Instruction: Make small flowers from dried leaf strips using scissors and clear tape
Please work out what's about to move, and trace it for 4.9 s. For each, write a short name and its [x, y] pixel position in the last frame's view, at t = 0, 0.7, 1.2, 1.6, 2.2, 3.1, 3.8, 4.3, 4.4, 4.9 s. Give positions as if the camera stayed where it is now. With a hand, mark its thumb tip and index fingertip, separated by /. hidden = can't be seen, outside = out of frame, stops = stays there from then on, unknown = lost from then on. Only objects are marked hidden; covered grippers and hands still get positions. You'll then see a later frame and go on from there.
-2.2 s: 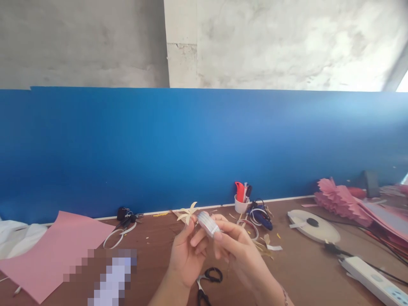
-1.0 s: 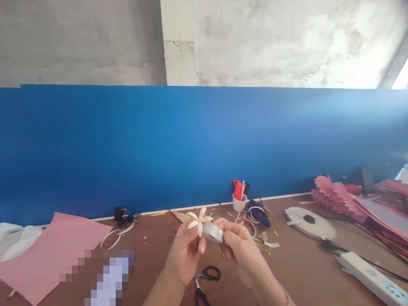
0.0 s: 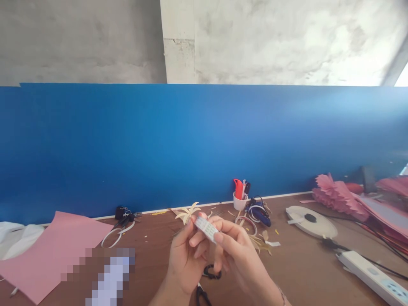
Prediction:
roll of clear tape: [207, 229] [206, 227] [204, 227] [205, 226] [203, 223] [201, 226] [202, 224] [200, 222] stops
left hand: [193, 217]/[200, 217] [192, 216]/[200, 216] [190, 215]/[201, 214] [193, 214]/[203, 214] [192, 212]/[199, 214] [188, 211]/[195, 214] [190, 214]/[194, 216] [185, 216]/[188, 217] stops
right hand: [210, 232]/[207, 242] [210, 233]/[204, 239] [210, 234]/[202, 237] [210, 230]/[202, 236] [209, 226]/[201, 227] [210, 231]/[202, 227] [215, 221]/[209, 221] [209, 222]/[209, 228] [208, 225]/[208, 230] [215, 231]/[216, 238]

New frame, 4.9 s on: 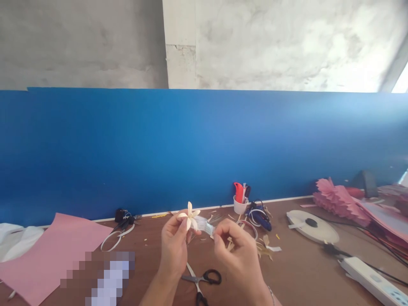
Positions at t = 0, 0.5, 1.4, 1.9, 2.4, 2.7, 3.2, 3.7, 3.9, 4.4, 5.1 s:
small dried-leaf flower: [190, 217] [186, 213] [190, 214] [208, 221] [203, 218] [203, 220] [199, 223] [203, 228] stops
roll of clear tape: [201, 224] [199, 220] [203, 219] [217, 224] [212, 238] [205, 238] [196, 245] [199, 249] [201, 252] [198, 252] [197, 252]
black-handled scissors: [201, 284] [201, 284] [201, 284] [201, 284] [201, 284] [201, 284] [203, 287] [242, 267] [230, 256] [223, 251] [223, 250]
left hand: [191, 221]/[189, 221] [189, 218]/[189, 223] [190, 218]/[192, 217] [205, 224]/[208, 227] [203, 221]/[204, 227] [204, 222]/[202, 226] [200, 226]/[199, 228] [203, 230]/[200, 234] stops
right hand: [215, 235]/[217, 242] [209, 220]/[207, 227] [218, 217]/[214, 216] [217, 219]/[222, 225] [213, 221]/[216, 223] [214, 235]/[211, 234] [221, 302]/[209, 286] [254, 273]/[242, 266] [241, 260]/[225, 250] [236, 256]/[221, 248] [235, 255]/[221, 249]

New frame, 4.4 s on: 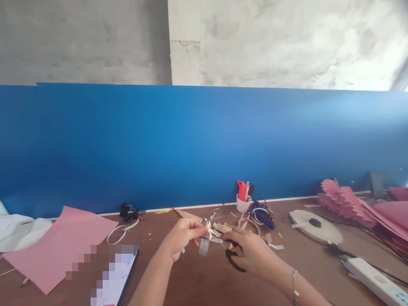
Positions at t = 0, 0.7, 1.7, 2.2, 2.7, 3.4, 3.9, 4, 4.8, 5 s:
small dried-leaf flower: [209, 228] [209, 226] [202, 220] [198, 221] [204, 221] [193, 207] [191, 204] [194, 206] [208, 229] [203, 221]
roll of clear tape: [204, 247] [203, 247] [204, 247] [210, 258] [210, 258] [210, 258] [210, 249] [208, 228] [215, 214] [214, 213]
black-handled scissors: [228, 247] [228, 245] [229, 252] [240, 246] [245, 272] [244, 277] stops
small cut piece of clear tape: hidden hidden hidden [199, 229] [206, 229] [224, 305] [221, 299] [221, 299] hidden hidden
left hand: [208, 229]/[204, 233] [209, 228]/[205, 232] [202, 221]/[200, 225] [202, 224]/[196, 228] [205, 225]/[201, 228] [193, 210]/[193, 215] [191, 207]/[191, 213] [193, 208]/[193, 215] [207, 228]/[205, 234] [201, 220]/[200, 229]
right hand: [238, 253]/[223, 244] [238, 251]/[224, 245] [240, 258]/[226, 248] [248, 254]/[236, 239] [253, 276]/[246, 266] [232, 297]/outside [213, 253]/[214, 258] [210, 235]/[212, 240] [213, 224]/[214, 226] [213, 222]/[215, 225]

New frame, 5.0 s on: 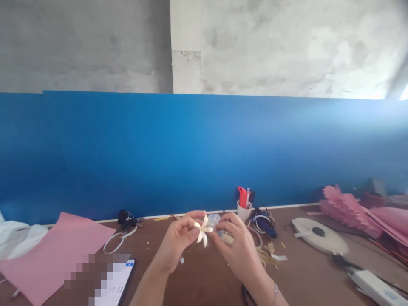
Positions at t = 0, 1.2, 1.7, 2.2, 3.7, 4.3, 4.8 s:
small dried-leaf flower: [203, 229] [199, 250] [216, 269] [218, 273] [201, 251] [208, 267] [210, 260]
roll of clear tape: [214, 223] [208, 225] [208, 226] [209, 227] [215, 233] [209, 245] [214, 240]
left hand: [201, 229]/[199, 238] [195, 245]/[196, 254] [214, 266]/[212, 268] [216, 271]/[215, 272] [201, 249]/[198, 256] [208, 265]/[203, 271] [209, 256]/[205, 263]
right hand: [213, 231]/[215, 234] [213, 234]/[209, 232] [215, 232]/[209, 233] [217, 232]/[215, 239] [216, 238]/[218, 237] [214, 252]/[214, 249] [223, 247]/[216, 243]

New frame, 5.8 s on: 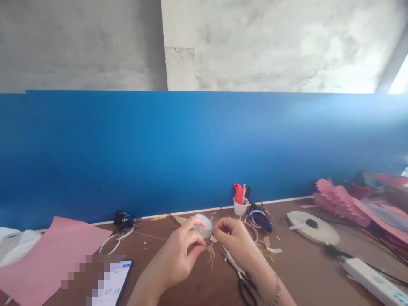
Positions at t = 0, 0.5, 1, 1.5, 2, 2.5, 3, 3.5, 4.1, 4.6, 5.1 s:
small dried-leaf flower: [210, 249] [175, 226] [184, 227] [204, 248] [196, 230] [204, 218] [209, 220] [209, 222] [208, 226] [205, 248] [209, 248]
roll of clear tape: [203, 226] [190, 220] [208, 222] [207, 220] [216, 226] [215, 231] hidden hidden hidden [219, 239] [217, 234]
left hand: [202, 246]/[205, 255] [175, 230]/[176, 227] [187, 230]/[189, 231] [201, 245]/[199, 253] [192, 226]/[194, 232] [202, 220]/[204, 226] [204, 225]/[208, 231] [204, 224]/[206, 236] [204, 227]/[202, 241] [204, 243]/[195, 257] [207, 246]/[199, 257]
right hand: [216, 234]/[216, 239] [231, 211]/[222, 213] [210, 223]/[213, 227] [209, 227]/[210, 226] [218, 220]/[214, 225] [207, 225]/[204, 233] [209, 224]/[208, 231] [209, 225]/[209, 233] [207, 231]/[208, 232] [207, 244]/[210, 250] [213, 245]/[214, 255]

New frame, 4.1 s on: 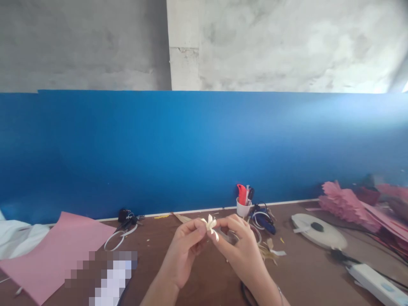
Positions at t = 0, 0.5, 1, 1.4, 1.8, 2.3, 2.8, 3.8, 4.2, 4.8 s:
small dried-leaf flower: [210, 226] [208, 247] [212, 247] [210, 252] [211, 261] [216, 249] [214, 237] [201, 231] [201, 235] [197, 227]
roll of clear tape: hidden [222, 239] [220, 233] [219, 237] [218, 239] [223, 245] [228, 251] [222, 248] [221, 247] [216, 244]
left hand: [207, 226]/[205, 240] [207, 242]/[198, 256] [211, 245]/[202, 256] [209, 243]/[200, 260] [209, 257]/[198, 266] [204, 246]/[201, 250] [205, 238]/[209, 241] [203, 239]/[196, 235] [202, 236]/[191, 245] [195, 228]/[194, 237]
right hand: [209, 231]/[211, 232] [210, 244]/[213, 250] [215, 245]/[217, 254] [216, 250]/[213, 256] [216, 250]/[215, 259] [222, 246]/[221, 258] [217, 244]/[217, 241] [209, 249]/[217, 237] [208, 248]/[218, 237] [211, 250]/[215, 240]

